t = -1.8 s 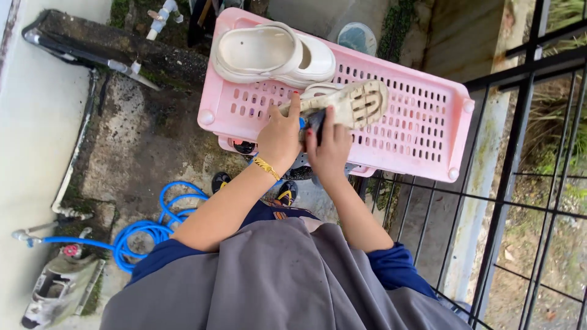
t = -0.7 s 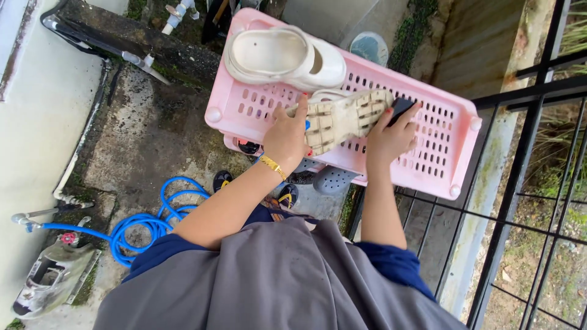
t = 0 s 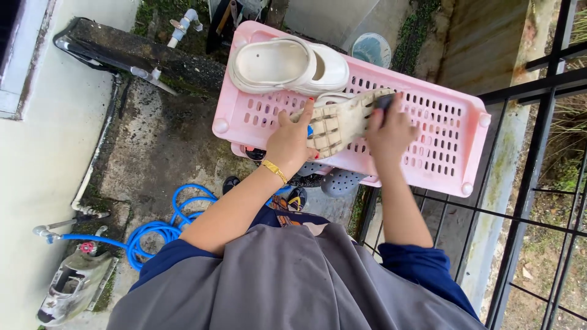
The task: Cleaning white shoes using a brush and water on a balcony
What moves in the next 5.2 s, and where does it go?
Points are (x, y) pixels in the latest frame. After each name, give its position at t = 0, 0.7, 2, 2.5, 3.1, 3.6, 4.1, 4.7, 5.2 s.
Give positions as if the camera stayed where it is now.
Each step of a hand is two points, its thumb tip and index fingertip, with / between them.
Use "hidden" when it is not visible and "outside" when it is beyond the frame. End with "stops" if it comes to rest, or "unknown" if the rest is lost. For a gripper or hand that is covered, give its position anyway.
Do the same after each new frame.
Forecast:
white clog shoe: (345, 119) (352, 111) (343, 114) (342, 115) (348, 108) (348, 120) (356, 127) (390, 120) (362, 137)
black scrub brush: (383, 104) (336, 123) (402, 89) (385, 94) (340, 120) (398, 125) (414, 127) (428, 146) (344, 162)
blue water hose: (310, 131) (308, 131) (307, 127) (307, 127) (307, 129) (297, 127) (308, 149) (283, 136) (316, 122)
left hand: (315, 155)/(309, 100) (313, 151)/(308, 102) (317, 151)/(308, 96) (316, 151)/(306, 96) (317, 152)/(308, 102) (319, 140)/(305, 109) (311, 152)/(328, 126) (289, 129)/(298, 110) (326, 126)/(320, 125)
right hand: (378, 110)/(398, 95) (331, 128)/(347, 110) (394, 93)/(414, 79) (376, 100)/(397, 88) (337, 126)/(350, 107) (390, 126)/(411, 116) (393, 130)/(419, 120) (405, 149)/(431, 143) (326, 162)/(348, 159)

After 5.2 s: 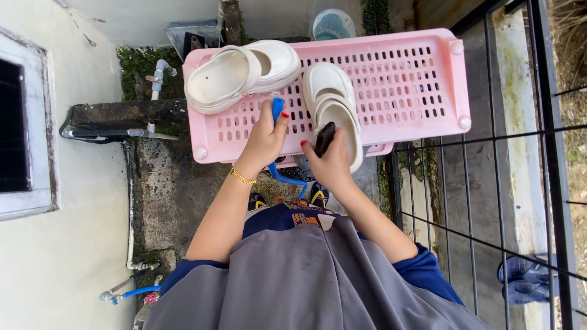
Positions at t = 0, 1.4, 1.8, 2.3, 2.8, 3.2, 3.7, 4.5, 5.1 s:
white clog shoe: (332, 108) (323, 120) (328, 113) (328, 114) (324, 114) (328, 120) (324, 113) (306, 104) (424, 83)
white clog shoe: (242, 75) (242, 75) (242, 75) (242, 75) (242, 75) (242, 75) (242, 75) (244, 72) (269, 88)
black scrub brush: (325, 138) (339, 72) (338, 57) (339, 56) (346, 66) (306, 57) (333, 78) (319, 102) (449, 93)
blue water hose: (277, 112) (323, 102) (321, 100) (322, 101) (320, 101) (324, 108) (320, 102) (237, 86) (231, 82)
left hand: (286, 112)/(284, 114) (334, 126)/(320, 88) (332, 123)/(320, 87) (334, 124)/(319, 89) (332, 122)/(302, 81) (331, 127)/(305, 102) (331, 124)/(299, 93) (253, 86)/(237, 82) (254, 81)/(250, 90)
right hand: (307, 145)/(328, 135) (332, 83)/(345, 59) (336, 65)/(345, 46) (335, 63)/(346, 46) (343, 74)/(353, 56) (308, 70)/(302, 47) (332, 89)/(330, 64) (310, 124)/(327, 87) (421, 99)/(454, 94)

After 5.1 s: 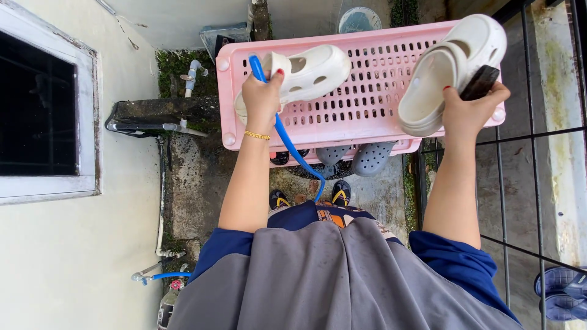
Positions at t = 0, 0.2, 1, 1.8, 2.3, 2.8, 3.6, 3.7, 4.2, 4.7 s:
white clog shoe: (295, 79) (276, 46) (326, 91) (318, 88) (322, 91) (308, 75) (288, 101) (284, 95) (281, 86) (330, 83)
black scrub brush: (480, 83) (489, 93) (378, 103) (321, 110) (367, 111) (379, 103) (327, 93) (314, 92) (319, 70) (360, 86)
blue water hose: (260, 73) (255, 106) (304, 88) (275, 123) (290, 132) (279, 122) (240, 135) (237, 133) (230, 115) (289, 114)
left hand: (281, 73)/(277, 81) (245, 60)/(248, 69) (324, 90)/(313, 86) (279, 124)/(278, 117) (283, 137)/(287, 121) (298, 135)/(281, 119) (253, 130)/(249, 124) (247, 124)/(247, 123) (240, 108)/(245, 116) (314, 128)/(292, 94)
right hand: (450, 90)/(485, 84) (462, 93)/(493, 94) (361, 110)/(384, 94) (314, 122)/(328, 86) (356, 117)/(372, 103) (368, 108)/(384, 90) (320, 106)/(334, 74) (307, 103)/(318, 70) (306, 85)/(322, 55) (344, 101)/(369, 71)

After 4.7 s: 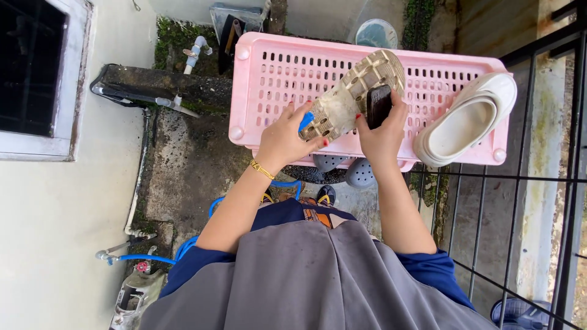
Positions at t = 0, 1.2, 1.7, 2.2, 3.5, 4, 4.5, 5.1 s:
white clog shoe: (350, 97) (363, 94) (351, 98) (352, 104) (351, 107) (354, 105) (362, 107) (367, 103)
black scrub brush: (379, 105) (353, 111) (369, 99) (369, 80) (355, 73) (354, 95) (378, 63) (390, 67)
blue water hose: (305, 122) (342, 117) (346, 119) (340, 117) (336, 107) (348, 104) stops
left hand: (330, 141)/(311, 102) (347, 139)/(333, 102) (350, 139)/(333, 105) (347, 140)/(328, 115) (343, 134)/(325, 113) (351, 134)/(333, 113) (353, 134)/(337, 115) (353, 134)/(337, 115)
right hand: (359, 118)/(391, 93) (348, 120)/(365, 95) (361, 106)/(379, 85) (361, 87)/(380, 63) (341, 85)/(360, 66) (349, 107)/(356, 79) (369, 75)/(385, 52) (383, 68)/(400, 62)

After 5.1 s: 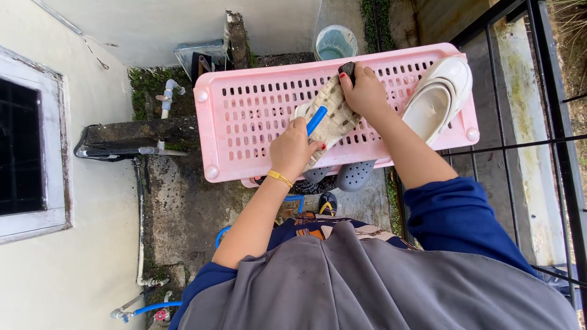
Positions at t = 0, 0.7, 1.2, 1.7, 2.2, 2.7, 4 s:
white clog shoe: (330, 115) (330, 115) (327, 113) (330, 111) (325, 109) (323, 111) (297, 123)
black scrub brush: (348, 73) (341, 133) (361, 97) (364, 78) (336, 115) (338, 111) (339, 133)
left hand: (324, 147)/(304, 132) (326, 150)/(308, 133) (325, 151)/(310, 132) (325, 148)/(309, 130) (319, 149)/(308, 133) (324, 150)/(308, 130) (318, 120)/(315, 97)
right hand: (341, 76)/(356, 66) (335, 136)/(353, 117) (352, 96)/(371, 90) (354, 79)/(369, 80) (330, 119)/(351, 106) (332, 116)/(349, 99) (327, 141)/(352, 113)

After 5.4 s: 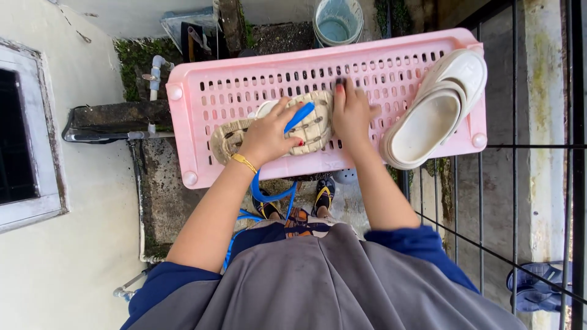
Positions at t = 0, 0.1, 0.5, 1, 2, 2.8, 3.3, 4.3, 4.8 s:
white clog shoe: (277, 126) (279, 126) (276, 127) (276, 127) (280, 122) (273, 127) (272, 130) (283, 115) (284, 114)
black scrub brush: (340, 86) (335, 127) (323, 111) (322, 129) (334, 128) (327, 85) (313, 69) (325, 60) (337, 112)
blue water hose: (299, 116) (299, 116) (304, 113) (302, 112) (296, 107) (302, 113) (296, 111) (288, 97) (277, 95)
left hand: (302, 147)/(304, 104) (302, 145)/(304, 104) (300, 139)/(295, 115) (297, 141)/(292, 117) (296, 131)/(286, 114) (295, 135)/(299, 93) (296, 144)/(292, 92) (294, 129)/(289, 88) (294, 133)/(277, 102)
right hand: (338, 88)/(346, 81) (328, 133)/(344, 115) (315, 114)/(331, 92) (317, 135)/(329, 113) (327, 140)/(341, 111) (325, 98)/(339, 74) (308, 77)/(323, 59) (320, 65)/(329, 56) (344, 102)/(336, 103)

